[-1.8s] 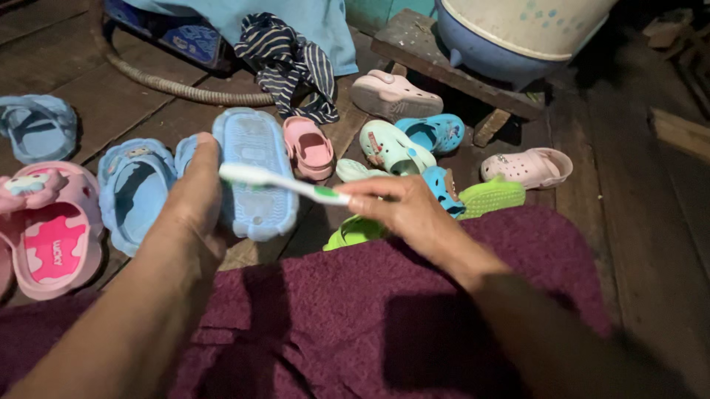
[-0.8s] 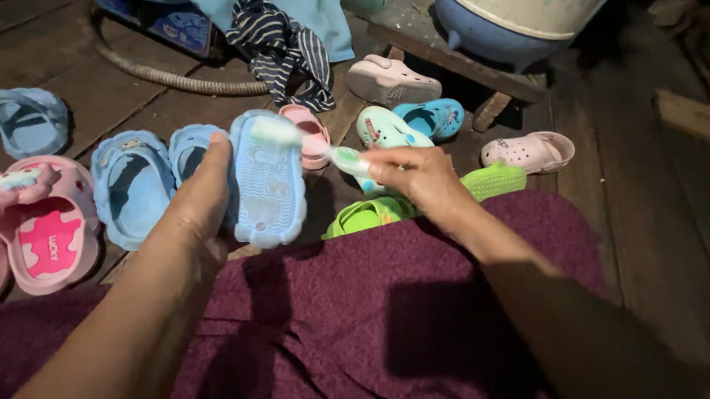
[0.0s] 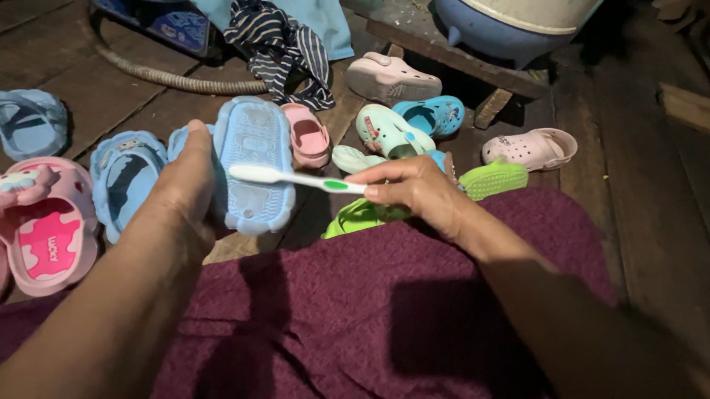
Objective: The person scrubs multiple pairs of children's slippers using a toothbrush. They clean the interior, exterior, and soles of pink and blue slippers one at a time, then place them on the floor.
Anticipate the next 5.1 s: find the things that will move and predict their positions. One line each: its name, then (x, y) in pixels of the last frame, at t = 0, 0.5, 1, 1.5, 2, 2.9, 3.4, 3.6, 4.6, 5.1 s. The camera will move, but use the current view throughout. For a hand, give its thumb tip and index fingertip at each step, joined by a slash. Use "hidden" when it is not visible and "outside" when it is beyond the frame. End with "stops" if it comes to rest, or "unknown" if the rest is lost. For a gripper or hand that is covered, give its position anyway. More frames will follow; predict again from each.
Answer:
light blue child's clog slipper: (253, 164) (257, 172) (258, 167) (262, 177) (261, 167) (267, 175) (260, 176) (255, 172) (249, 141) (200, 107)
white and green toothbrush: (308, 181) (317, 153) (305, 193) (305, 183) (319, 154) (335, 144) (326, 155) (312, 191) (305, 117) (242, 122)
left hand: (199, 122)/(257, 140) (203, 125)/(255, 148) (206, 124)/(258, 147) (213, 130)/(264, 152) (211, 126)/(262, 139) (219, 133)/(269, 149) (212, 135)/(257, 153) (208, 135)/(253, 152) (186, 115)/(242, 121) (126, 83)/(187, 90)
right hand: (369, 190)/(355, 177) (378, 184)/(363, 171) (369, 205)/(351, 195) (366, 196)/(348, 183) (374, 185)/(361, 173) (380, 176)/(366, 165) (376, 185)/(361, 176) (373, 196)/(354, 189) (355, 150)/(340, 143) (311, 151)/(295, 137)

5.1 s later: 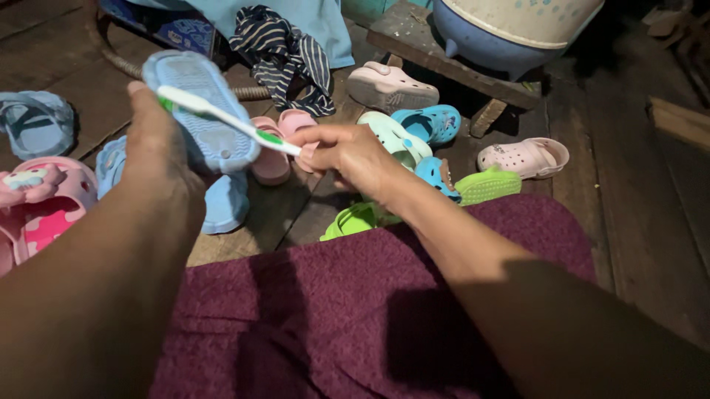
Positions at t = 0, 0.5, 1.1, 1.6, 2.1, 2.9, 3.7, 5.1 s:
light blue child's clog slipper: (201, 111) (190, 123) (213, 132) (101, 126) (72, 128) (128, 137) outside outside
white and green toothbrush: (242, 126) (249, 135) (221, 110) (214, 148) (191, 184) (208, 173) (26, 155) outside
left hand: (130, 86)/(188, 94) (113, 105)/(173, 105) (166, 114)/(217, 114) (35, 115)/(88, 137) (11, 129)/(70, 134) (63, 140)/(127, 132) outside outside
right hand: (309, 156)/(294, 142) (311, 154)/(294, 143) (279, 159)/(257, 135) (281, 190)/(258, 167) (258, 216)/(235, 200) (257, 199)/(236, 188) (91, 172)/(57, 168) (46, 261)/(31, 255)

